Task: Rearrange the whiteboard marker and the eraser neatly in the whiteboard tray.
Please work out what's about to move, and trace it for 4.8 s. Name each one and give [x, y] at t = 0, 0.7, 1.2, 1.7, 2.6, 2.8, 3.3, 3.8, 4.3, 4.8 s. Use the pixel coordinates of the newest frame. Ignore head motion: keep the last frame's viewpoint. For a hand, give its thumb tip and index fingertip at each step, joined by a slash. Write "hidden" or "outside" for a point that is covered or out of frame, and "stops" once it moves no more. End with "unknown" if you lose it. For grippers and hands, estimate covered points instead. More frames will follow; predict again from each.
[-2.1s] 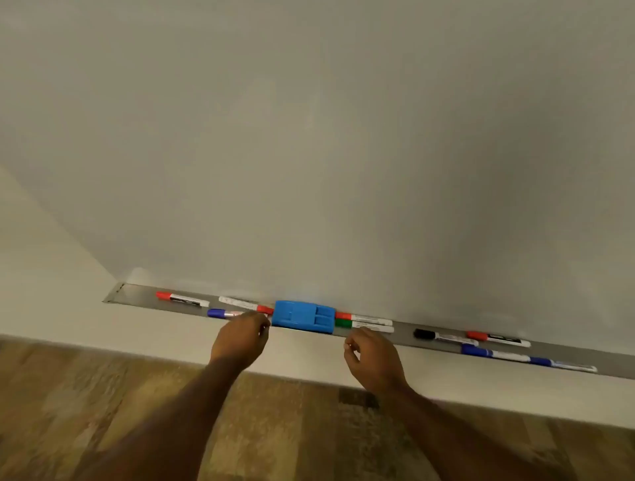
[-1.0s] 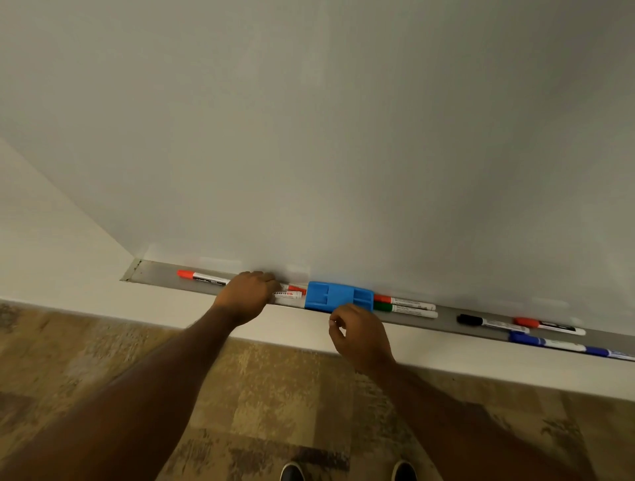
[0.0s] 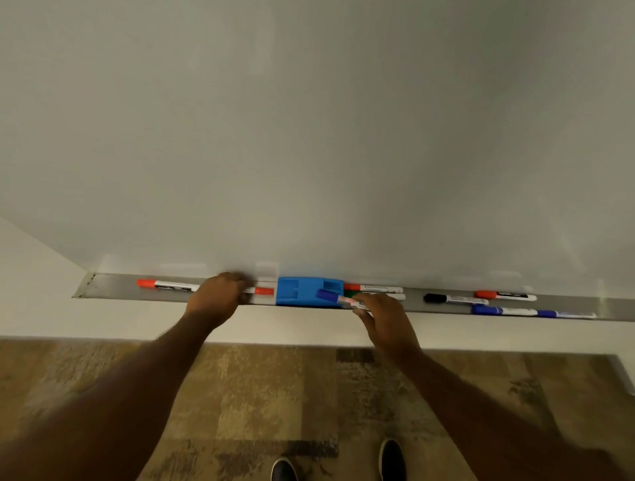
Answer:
white marker with violet-blue cap: [345, 300] [377, 304] [380, 305] [368, 306] [387, 305] stops
red-capped marker with black label: [250, 291] [257, 289] [318, 294] [333, 300] [355, 307] [382, 310] [434, 308] [477, 290] [456, 306] [481, 309]
left hand: [249, 296]/[254, 281] [247, 297]/[251, 287] [308, 299]/[308, 291] [323, 303]/[324, 294] [342, 311]/[342, 302] [365, 314]/[367, 301] [413, 314]/[408, 299] [405, 304]/[402, 295] [407, 321]/[400, 302] [413, 315]/[404, 298]
right hand: [357, 309]/[355, 296] [388, 308]/[383, 299] [387, 307]/[386, 291] [372, 309]/[370, 295] [380, 316]/[379, 305] [389, 312]/[387, 304] [424, 301]/[422, 299] [446, 289]/[440, 275] [428, 308]/[424, 301] [458, 296]/[451, 290]

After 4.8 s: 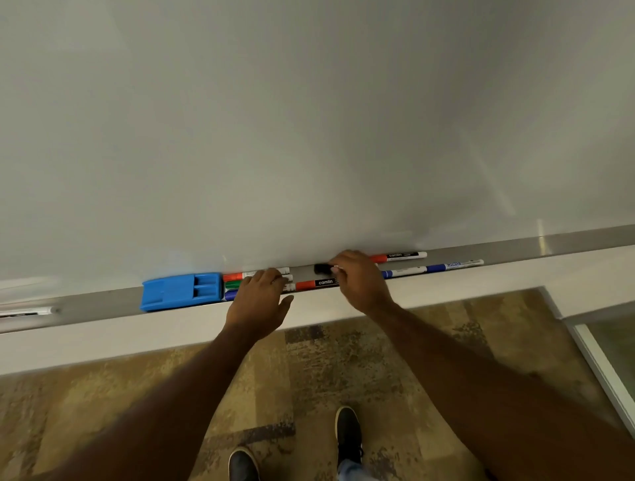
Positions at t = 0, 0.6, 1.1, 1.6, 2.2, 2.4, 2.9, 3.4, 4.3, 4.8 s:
white marker with black cap: [332, 269] [350, 269] [333, 272] [327, 275] stops
blue-capped marker with blue lettering: [454, 266] [454, 266] [454, 266] [454, 266] [443, 267] [444, 266] [449, 266] [405, 262] [328, 265] [325, 266]
left hand: [293, 296]/[287, 279] [325, 278]/[320, 266] [307, 288]/[303, 277] [305, 288]/[303, 274] [371, 273]/[369, 262] [376, 276]/[376, 269] [374, 276]/[374, 269] [392, 269]/[390, 258] [309, 269]/[307, 269] [309, 280]/[306, 275]
right hand: [336, 267]/[331, 263] [376, 271]/[372, 262] [358, 278]/[356, 272] [377, 271]/[376, 263] [445, 267]/[441, 263] [451, 274]/[442, 265] [448, 274]/[446, 266] [406, 265]/[402, 258] [356, 266]/[352, 262] [356, 270]/[349, 265]

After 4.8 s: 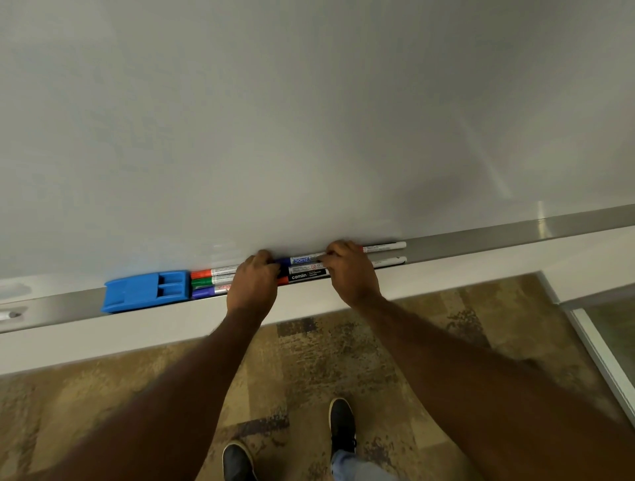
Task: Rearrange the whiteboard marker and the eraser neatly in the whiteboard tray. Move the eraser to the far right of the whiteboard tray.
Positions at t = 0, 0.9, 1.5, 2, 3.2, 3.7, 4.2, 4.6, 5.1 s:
red-capped marker with black label: [4, 315] [4, 315] [4, 315] outside [93, 295] [197, 274] [285, 261] [367, 256] [379, 257]
left hand: [281, 275]/[278, 269] [225, 292]/[226, 279] [108, 310]/[103, 294] [8, 322]/[24, 303] [77, 299]/[88, 279] [149, 293]/[154, 280] [258, 273]/[260, 264] [341, 262]/[342, 261] [363, 256]/[365, 257]
right hand: [331, 263]/[324, 258] [263, 272]/[265, 273] [178, 293]/[177, 287] [127, 300]/[131, 294] [83, 293]/[93, 292] [208, 276]/[208, 271] [313, 255]/[316, 254] [389, 249]/[391, 253] [409, 248]/[411, 249]

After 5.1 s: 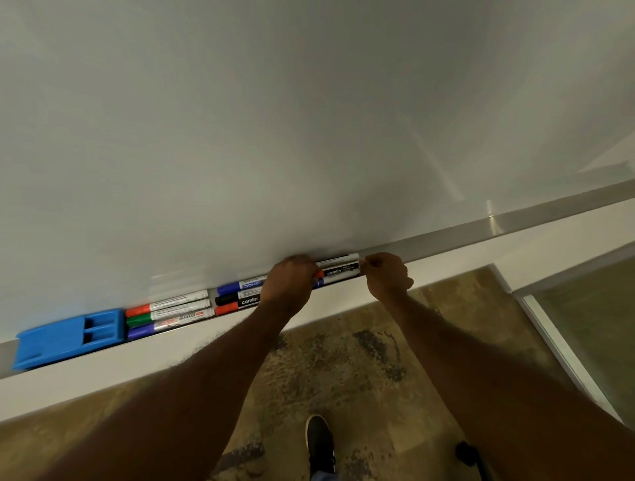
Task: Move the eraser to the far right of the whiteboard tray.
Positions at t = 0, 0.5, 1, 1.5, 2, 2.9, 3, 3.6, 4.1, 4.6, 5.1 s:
blue whiteboard eraser: [69, 338] [69, 338] [69, 338] [69, 338] [66, 338] [259, 285] [285, 281] [401, 254] stops
left hand: [315, 273]/[318, 273] [295, 279]/[298, 270] [137, 332]/[142, 317] [43, 359]/[6, 346] [49, 354]/[11, 336] [231, 308]/[220, 288] [260, 302]/[250, 282] [397, 277]/[372, 254] [406, 269]/[381, 250] [355, 281]/[348, 264] [224, 304]/[205, 290]
right hand: [362, 260]/[364, 260] [360, 265]/[361, 262] [233, 312]/[230, 305] [124, 345]/[127, 324] [88, 347]/[103, 319] [288, 292]/[296, 273] [314, 286]/[322, 269] [418, 255]/[428, 247] [415, 251]/[425, 240] [389, 259]/[394, 246] [325, 290]/[345, 256]

